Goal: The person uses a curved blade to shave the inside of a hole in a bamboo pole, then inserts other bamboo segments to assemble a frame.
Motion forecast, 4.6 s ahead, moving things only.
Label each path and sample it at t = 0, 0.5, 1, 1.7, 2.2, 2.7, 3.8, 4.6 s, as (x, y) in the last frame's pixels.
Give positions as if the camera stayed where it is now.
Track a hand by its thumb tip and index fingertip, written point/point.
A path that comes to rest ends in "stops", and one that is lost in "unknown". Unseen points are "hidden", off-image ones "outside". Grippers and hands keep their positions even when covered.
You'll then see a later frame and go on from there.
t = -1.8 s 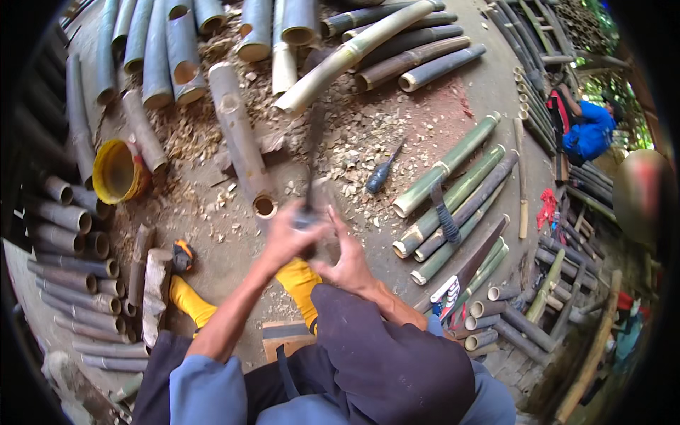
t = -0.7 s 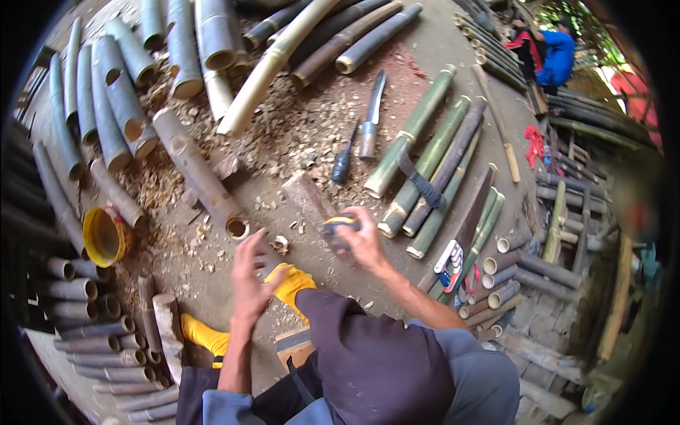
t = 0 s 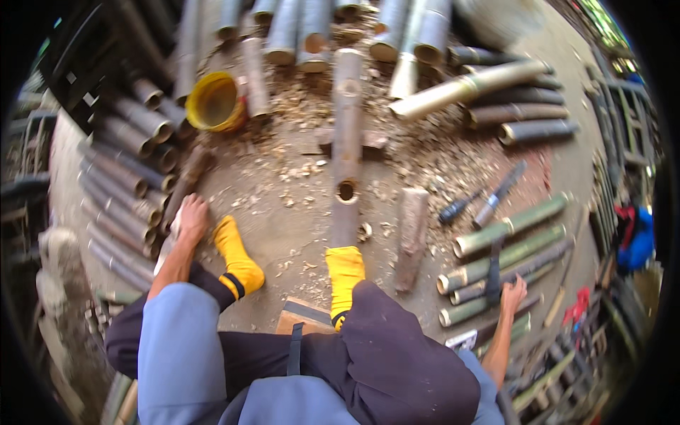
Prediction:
curved knife with black wrapped handle: (494, 272) (489, 240) (205, 97) (367, 180) (405, 220) (386, 208) (372, 188) (374, 210)
left hand: (205, 212)/(205, 209) (278, 189)/(277, 177) (302, 196)/(301, 187) (310, 185)/(309, 177) (332, 217)/(333, 210) (372, 199)/(390, 201) (358, 187)/(373, 182) (369, 205)/(374, 217)
right hand: (500, 283)/(511, 273) (482, 244)/(491, 235) (223, 89)/(219, 85) (383, 183)/(387, 172) (400, 228)/(404, 223) (405, 217)/(380, 199) (381, 194)/(377, 186) (379, 222)/(376, 205)

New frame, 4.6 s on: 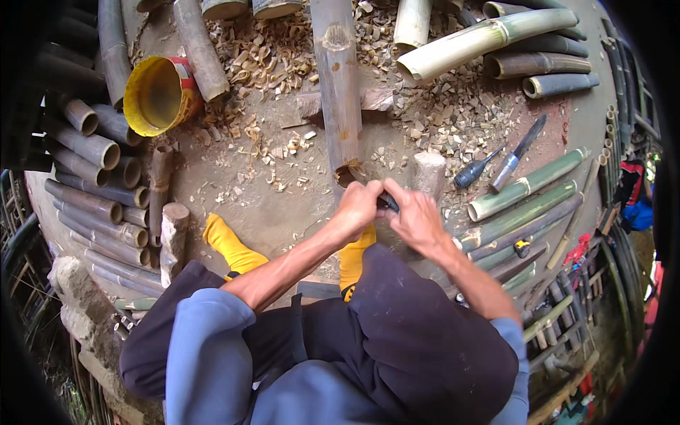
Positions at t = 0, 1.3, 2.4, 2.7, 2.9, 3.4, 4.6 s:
curved knife with black wrapped handle: (385, 199) (285, 206) (290, 229) (287, 193) (298, 239) (330, 251) (282, 198)
left hand: (378, 188)/(384, 200) (275, 221)/(272, 206) (265, 231)/(267, 215) (253, 198)/(257, 187) (277, 246)/(275, 229) (331, 264)/(318, 244) (269, 222)/(267, 206)
right hand: (390, 210)/(387, 190) (298, 205)/(285, 197) (305, 226)/(288, 208) (296, 207)/(284, 182) (312, 229)/(293, 219) (336, 238)/(332, 237) (303, 201)/(290, 197)

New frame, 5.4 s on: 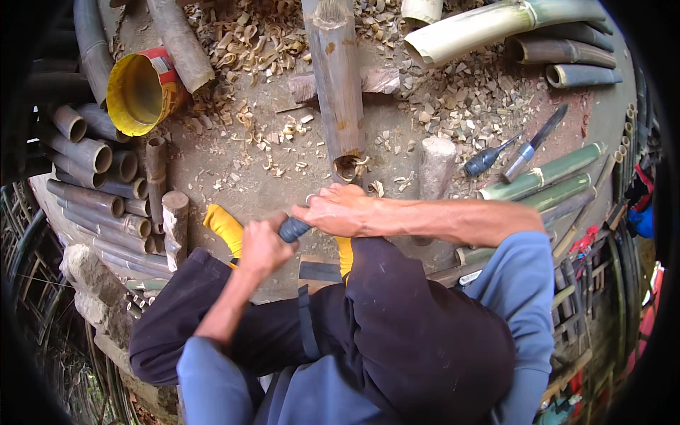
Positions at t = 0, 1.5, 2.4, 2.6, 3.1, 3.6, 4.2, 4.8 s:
curved knife with black wrapped handle: (299, 223) (397, 179) (399, 161) (409, 171) (377, 212) (393, 185) (420, 196) (493, 115)
left hand: (292, 240)/(286, 226) (376, 265)/(365, 209) (368, 157)/(387, 136) (384, 160)/(403, 145) (372, 190)/(380, 205) (390, 163)/(401, 170) (310, 188)/(315, 181) (170, 185)/(152, 169)
right hand: (319, 219)/(309, 212) (378, 209)/(383, 168) (406, 166)/(385, 146) (420, 160)/(397, 152) (377, 228)/(374, 199) (408, 194)/(395, 170) (420, 191)/(419, 172) (499, 100)/(518, 95)

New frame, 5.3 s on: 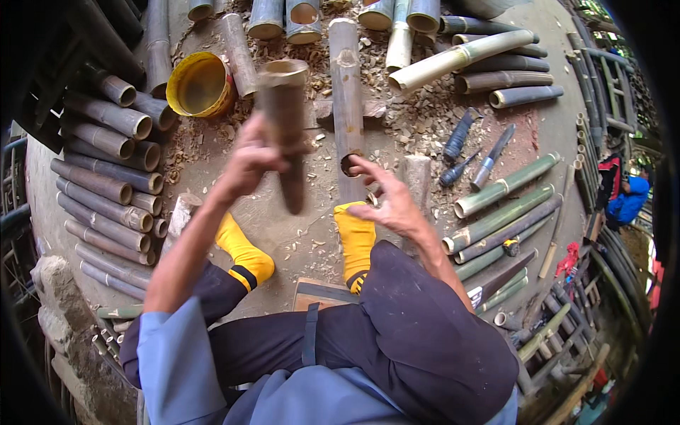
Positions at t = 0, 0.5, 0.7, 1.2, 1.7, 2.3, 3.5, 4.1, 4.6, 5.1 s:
curved knife with black wrapped handle: (459, 135) (459, 135) (459, 135) (459, 135) (459, 135) (459, 135) (459, 135) (465, 135) (465, 165) (394, 170)
short brown bamboo segment: (285, 127) (385, 177) (374, 176) (369, 178) (354, 204) (368, 168) (368, 180) (272, 125) (217, 158) (217, 158)
left hand: (272, 167)/(292, 124) (393, 191)/(383, 154) (384, 192)/(374, 156) (297, 179)/(293, 138) (368, 212)/(354, 174) (405, 189)/(393, 159) (393, 194)/(386, 178) (291, 144)/(264, 119) (386, 218)/(384, 197) (375, 168)/(388, 167)
right hand: (353, 205)/(358, 161) (358, 185)/(364, 168) (419, 154)/(410, 133) (453, 116)/(455, 103) (457, 132)/(468, 131) (378, 176)/(377, 141) (383, 186)/(377, 193) (459, 134)/(472, 127) (454, 172)/(454, 162) (410, 163)/(382, 164)

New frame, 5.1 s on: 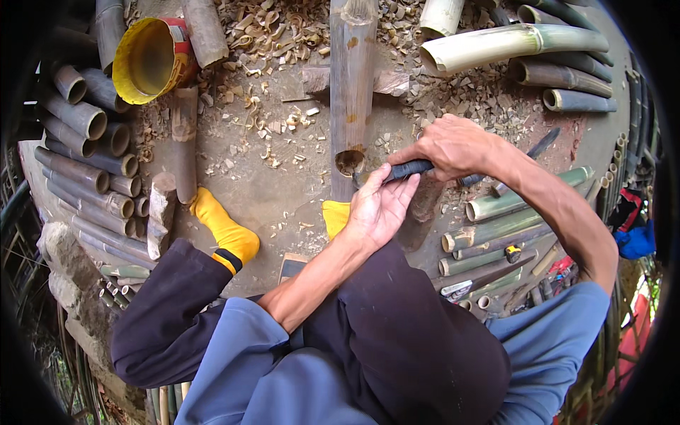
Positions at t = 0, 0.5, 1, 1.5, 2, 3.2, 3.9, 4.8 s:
curved knife with black wrapped handle: (408, 169) (354, 216) (402, 170) (394, 152) (138, 103) (282, 134) (326, 244) (345, 125)
left hand: (385, 163)/(401, 161) (359, 202)/(362, 206) (380, 164)/(389, 157) (389, 182)/(403, 176) (159, 141)/(145, 133) (249, 138)/(258, 122) (335, 254)/(327, 237) (297, 116)/(297, 106)
right hand: (431, 165)/(394, 158) (355, 237)/(358, 196) (410, 174)/(397, 152) (405, 166)/(409, 159) (402, 168)/(408, 128) (284, 155)/(290, 133) (336, 235)/(329, 233) (322, 143)/(334, 115)

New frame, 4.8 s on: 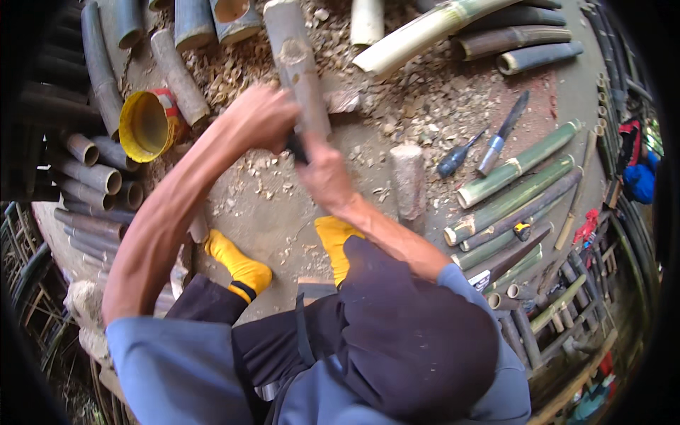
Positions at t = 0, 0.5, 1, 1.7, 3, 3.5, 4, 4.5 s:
curved knife with black wrapped handle: (297, 147) (457, 130) (473, 124) stops
short brown bamboo segment: (199, 223) (199, 223) (207, 213) (324, 257) (339, 238) (314, 274) (318, 272) (471, 206)
left hand: (267, 151)/(265, 143) (251, 197)/(224, 180) (241, 213)/(213, 191) (360, 220)/(339, 187) (381, 213)/(368, 186) (373, 202)/(362, 192) (368, 206)/(357, 199) (398, 95)/(374, 48)
right hand: (292, 168)/(294, 143) (443, 129)/(452, 130) (386, 160)/(395, 129) (360, 191)/(359, 164) (370, 242)/(357, 211) (338, 218)/(345, 231) (313, 229)/(336, 236) (456, 166)/(455, 170)

